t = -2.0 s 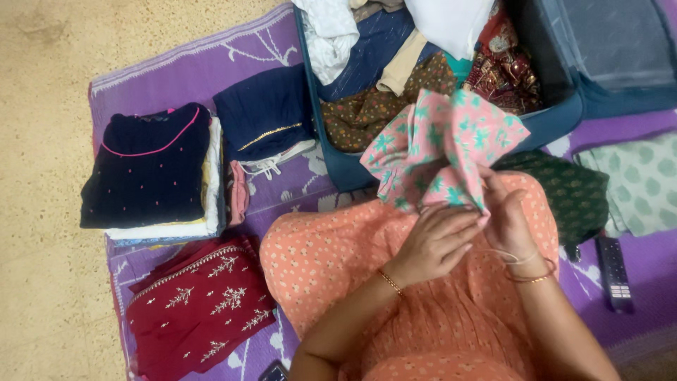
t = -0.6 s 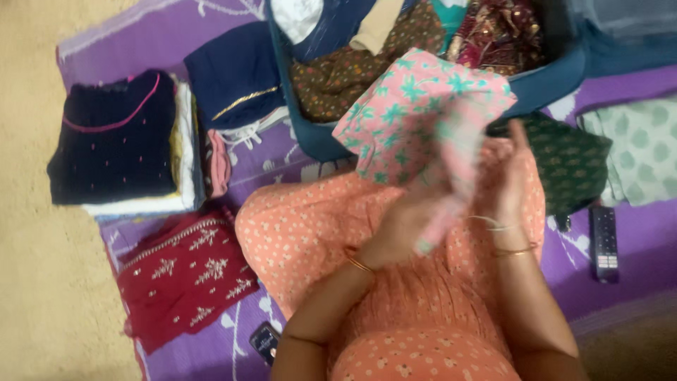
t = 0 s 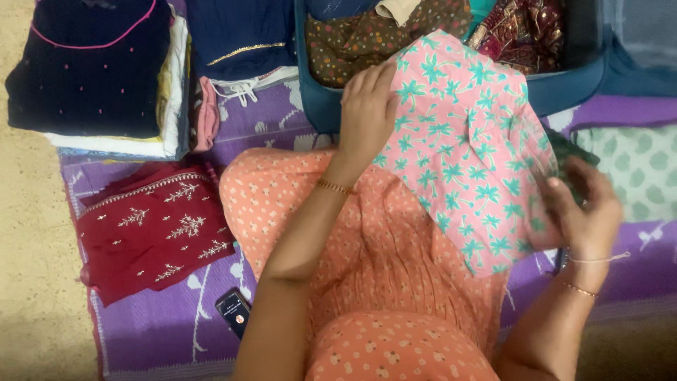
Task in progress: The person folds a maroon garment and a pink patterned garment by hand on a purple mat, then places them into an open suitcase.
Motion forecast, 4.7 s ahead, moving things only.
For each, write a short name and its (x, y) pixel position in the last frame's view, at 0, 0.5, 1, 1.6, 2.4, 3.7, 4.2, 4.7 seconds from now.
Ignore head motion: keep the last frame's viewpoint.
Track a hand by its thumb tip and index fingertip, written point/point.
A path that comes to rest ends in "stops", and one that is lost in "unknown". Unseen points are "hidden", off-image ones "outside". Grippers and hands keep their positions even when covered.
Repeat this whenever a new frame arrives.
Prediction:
pink garment with teal palm print: (465, 153) (457, 149) (456, 149) (429, 161) (328, 259) (404, 194) (297, 161) (392, 206)
left hand: (397, 95)/(393, 60) (392, 98)/(398, 91) (361, 122)/(356, 111) (335, 207)/(300, 170) (31, 303)/outside (276, 286)/(284, 259) (164, 226)/(148, 225) (252, 256)/(255, 242)
right hand: (554, 182)/(570, 163) (487, 158)/(505, 136) (465, 200)/(468, 204) (360, 267)/(351, 250) (450, 301)/(431, 283) unknown

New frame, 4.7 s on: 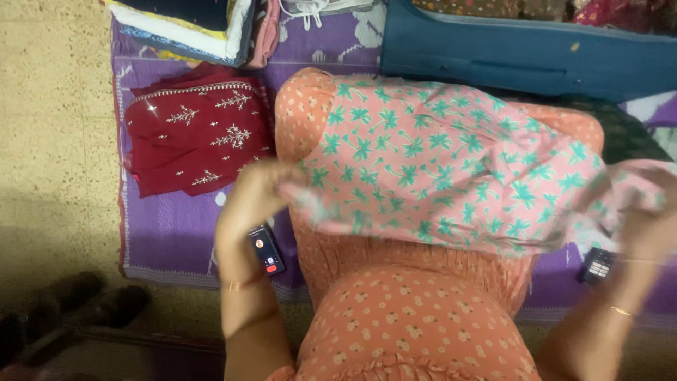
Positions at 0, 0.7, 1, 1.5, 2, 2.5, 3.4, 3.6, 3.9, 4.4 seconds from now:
pink garment with teal palm print: (455, 175) (475, 152) (463, 153) (463, 176) (465, 164) (454, 160) (461, 167) (468, 169) (447, 167) (459, 178)
left hand: (298, 189)/(304, 175) (319, 155)/(317, 146) (283, 141)/(284, 138) (319, 100)/(314, 95) (366, 87)/(350, 75) (341, 50)/(341, 13) (277, 92)/(287, 74) (273, 134)/(279, 127) (314, 115)/(293, 81) (280, 113)/(283, 111)
right hand: (601, 192)/(598, 191) (422, 177)/(419, 160) (422, 183)/(414, 173) (438, 136)/(439, 129) (424, 97)/(426, 98) (415, 93)/(424, 47) (382, 144)/(357, 123) (391, 117)/(378, 108) (407, 62)/(413, 83) (360, 171)/(336, 143)

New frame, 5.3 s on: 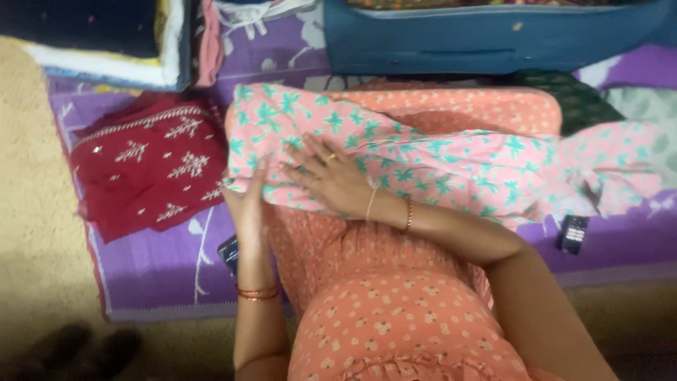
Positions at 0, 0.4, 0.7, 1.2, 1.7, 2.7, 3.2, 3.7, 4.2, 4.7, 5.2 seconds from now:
pink garment with teal palm print: (434, 169) (451, 168) (403, 172) (393, 148) (383, 143) (390, 136) (402, 139) (391, 136) (398, 142) (410, 158) (391, 139)
left hand: (263, 165)/(245, 152) (265, 150)/(252, 140) (212, 137)/(184, 107) (150, 154)/(114, 136) (232, 148)/(199, 122) (326, 169)/(323, 141) (305, 191)/(298, 175) (277, 164)/(260, 161) (319, 153)/(316, 146) (428, 117)/(427, 112) (439, 143)/(448, 137)
right hand: (306, 190)/(281, 164) (350, 168)/(339, 134) (494, 159)/(494, 135) (666, 97)/(674, 90) (580, 138)/(579, 126) (558, 146)/(560, 136) (387, 213)/(386, 195) (537, 198)/(543, 178) (549, 171)/(556, 165) (486, 135)/(483, 126) (500, 133)/(499, 128)

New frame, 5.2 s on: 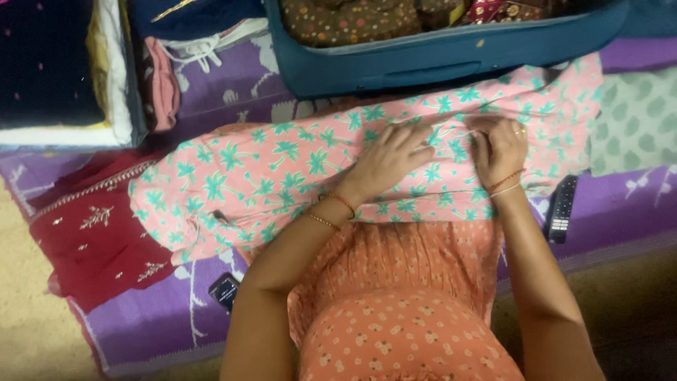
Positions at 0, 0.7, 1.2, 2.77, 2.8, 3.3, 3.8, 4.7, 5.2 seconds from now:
left hand: (414, 151)/(422, 144) (399, 158)/(409, 145) (413, 158)/(415, 151) (294, 114)/(280, 112) (295, 115)/(281, 113) (288, 106)/(282, 107) (287, 107)/(275, 112) (362, 205)/(362, 189) (340, 196)/(334, 182)
right hand: (475, 131)/(472, 127) (462, 144)/(465, 140) (469, 145)/(468, 140) (615, 125)/(613, 127) (617, 118)/(617, 115) (612, 52)/(611, 57) (470, 125)/(497, 82) (435, 208)/(426, 183) (547, 171)/(549, 157)

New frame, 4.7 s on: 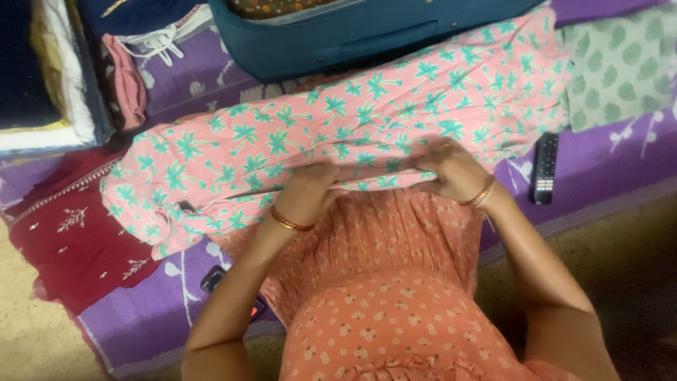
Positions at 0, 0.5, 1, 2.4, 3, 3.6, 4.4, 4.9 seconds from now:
pink garment with teal palm print: (344, 135) (347, 139) (346, 130) (344, 138) (344, 133) (335, 134) (326, 138) (316, 145)
left hand: (341, 193)/(340, 177) (315, 185)/(308, 172) (288, 144)/(281, 142) (398, 165)/(415, 141) (468, 167)/(489, 124) (465, 166)/(492, 123) (206, 222)/(183, 225) (165, 196)/(141, 192)
right hand: (416, 189)/(405, 165) (528, 141)/(529, 127) (529, 91)/(534, 80) (563, 88)/(573, 81) (511, 95)/(515, 76) (562, 65)/(566, 60) (412, 109)/(427, 64) (417, 112)/(433, 67)

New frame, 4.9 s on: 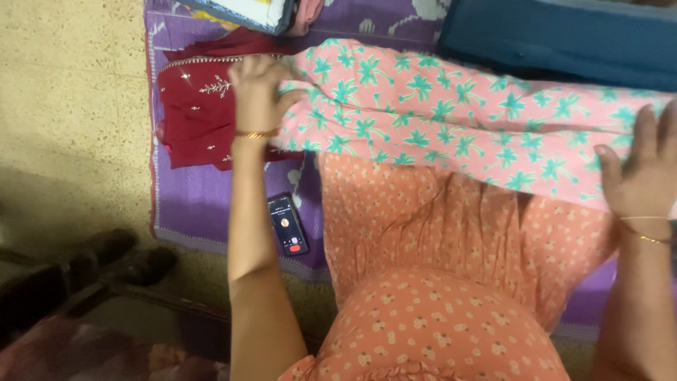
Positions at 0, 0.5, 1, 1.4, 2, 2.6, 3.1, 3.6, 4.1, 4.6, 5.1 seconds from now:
pink garment with teal palm print: (481, 125) (455, 130) (474, 128) (500, 143) (478, 122) (475, 127) (478, 139) (492, 139) (489, 125) (510, 146) (486, 144)
left hand: (308, 98)/(293, 82) (250, 142)/(235, 134) (250, 112)/(239, 96) (290, 129)/(279, 101) (274, 143)/(267, 139) (267, 137)/(238, 124) (254, 127)/(251, 133) (257, 124)/(243, 128) (429, 170)/(439, 111) (346, 158)/(373, 134) (506, 191)/(529, 150)
right hand: (597, 147)/(649, 110) (587, 154)/(633, 122) (606, 153)/(652, 120) (428, 123)/(425, 88) (312, 87)/(308, 80) (327, 121)/(317, 104) (328, 120)/(318, 83) (467, 134)/(472, 109) (562, 139)/(618, 98) (625, 162)/(668, 137) outside

